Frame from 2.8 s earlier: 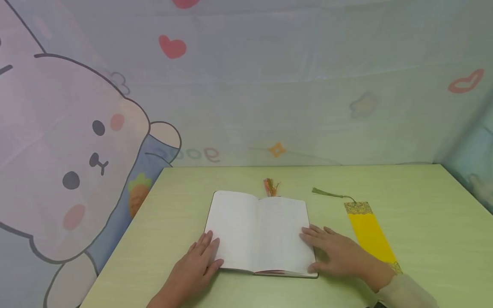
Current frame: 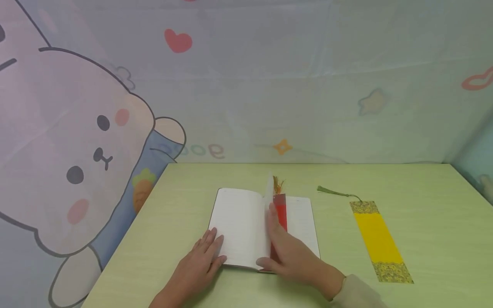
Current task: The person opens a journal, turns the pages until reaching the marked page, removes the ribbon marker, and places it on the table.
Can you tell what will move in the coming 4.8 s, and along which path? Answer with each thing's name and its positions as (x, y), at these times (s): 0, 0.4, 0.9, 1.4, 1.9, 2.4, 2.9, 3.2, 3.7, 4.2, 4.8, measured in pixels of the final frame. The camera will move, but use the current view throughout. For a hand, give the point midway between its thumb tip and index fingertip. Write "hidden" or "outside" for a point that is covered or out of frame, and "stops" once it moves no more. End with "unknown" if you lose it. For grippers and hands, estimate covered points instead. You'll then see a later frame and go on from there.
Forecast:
right hand: (260, 230) (252, 238) (242, 250) (234, 254) (235, 253) (251, 247) (271, 228) (279, 220) (283, 219) (278, 222) (274, 221)

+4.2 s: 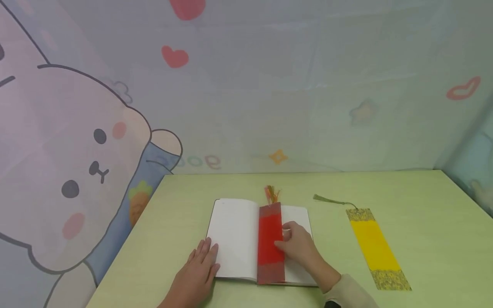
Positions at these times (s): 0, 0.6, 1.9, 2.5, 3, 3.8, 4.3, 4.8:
red bookmark with pink tassel: (270, 244) (269, 244) (304, 231) (323, 230) (335, 231) (357, 238) (369, 240) (375, 240)
right hand: (275, 231) (271, 230) (304, 218) (322, 219) (335, 221) (355, 225) (366, 226) (373, 227)

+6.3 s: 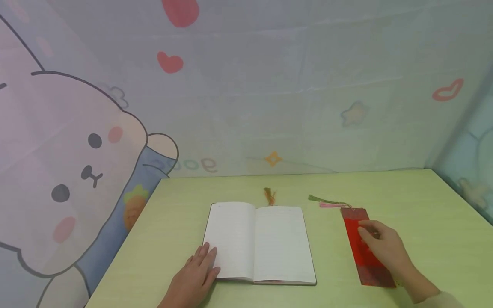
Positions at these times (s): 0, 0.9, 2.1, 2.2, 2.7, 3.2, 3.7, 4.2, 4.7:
right hand: (349, 221) (316, 224) (296, 251) (295, 250) (294, 231) (281, 234) (263, 249) (251, 261) (239, 266)

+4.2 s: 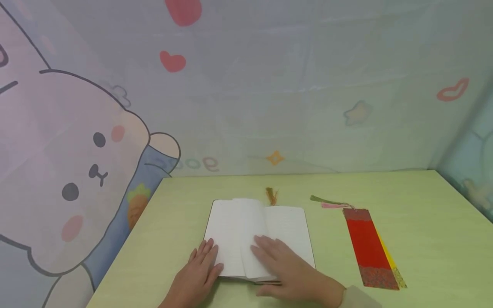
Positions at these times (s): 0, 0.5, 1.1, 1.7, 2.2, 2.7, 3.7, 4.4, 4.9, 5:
right hand: (252, 261) (241, 266) (241, 264) (261, 249) (281, 248) (295, 249) (297, 251) (290, 237) (282, 230) (279, 228)

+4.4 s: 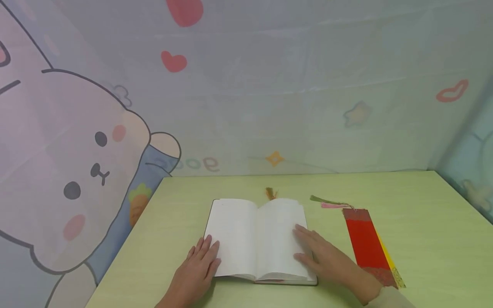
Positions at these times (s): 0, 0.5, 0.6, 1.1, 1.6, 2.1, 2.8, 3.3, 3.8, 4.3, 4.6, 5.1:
right hand: (290, 237) (281, 230) (279, 227) (268, 224) (250, 233) (235, 251) (223, 253) (226, 246) (250, 239) (273, 240) (285, 240) (298, 245)

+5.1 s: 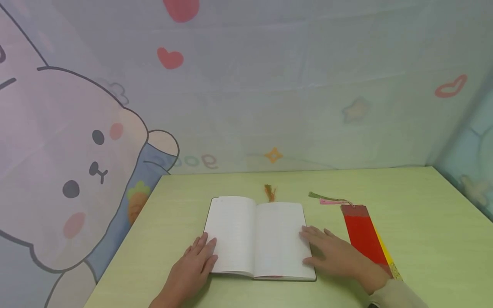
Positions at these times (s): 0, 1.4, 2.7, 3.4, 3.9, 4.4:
right hand: (296, 241) (296, 234) (279, 235) (257, 246) (246, 250) (239, 255)

